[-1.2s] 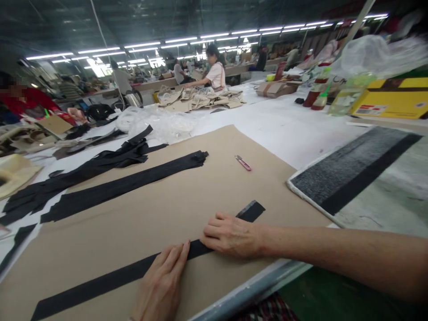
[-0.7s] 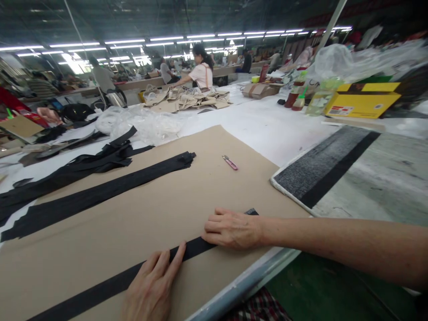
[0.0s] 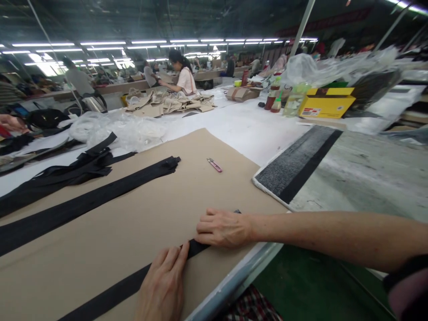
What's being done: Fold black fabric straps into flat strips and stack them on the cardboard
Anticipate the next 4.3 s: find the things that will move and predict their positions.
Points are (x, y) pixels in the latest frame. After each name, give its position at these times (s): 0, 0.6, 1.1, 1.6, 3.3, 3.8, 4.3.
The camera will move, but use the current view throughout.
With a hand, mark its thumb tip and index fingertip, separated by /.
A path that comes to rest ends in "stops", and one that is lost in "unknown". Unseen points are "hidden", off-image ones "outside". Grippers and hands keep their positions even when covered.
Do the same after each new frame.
black fabric strap: (144, 276) (176, 256) (189, 247) (197, 245) (47, 307) outside (119, 224)
left hand: (174, 266)/(189, 243) (177, 263)/(202, 235) (177, 262)/(203, 236) (178, 262)/(202, 236) outside outside outside
right hand: (204, 242)/(205, 241) (222, 233)/(222, 232) (237, 228)/(234, 226) (249, 222)/(242, 219) unknown

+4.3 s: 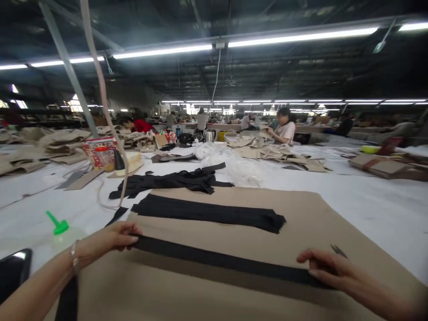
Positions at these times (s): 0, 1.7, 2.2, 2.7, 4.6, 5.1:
black fabric strap: (68, 299) outside outside (133, 273) outside outside
left hand: (139, 239)/(139, 239) (86, 255)/(72, 259) (82, 261)/(72, 260) (119, 297)/(129, 284) unknown

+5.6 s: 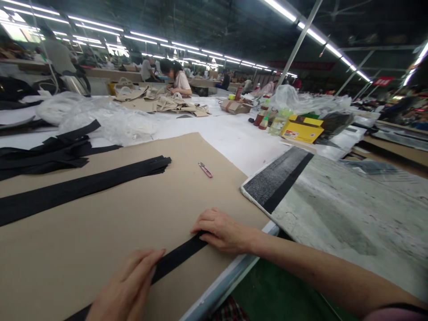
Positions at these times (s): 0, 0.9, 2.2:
black fabric strap: (167, 263) (194, 246) (191, 247)
left hand: (159, 273)/(169, 251) (172, 262)/(195, 237) (176, 261)/(200, 238)
right hand: (202, 237)/(193, 236) (208, 235)/(205, 236) (217, 241)/(206, 235)

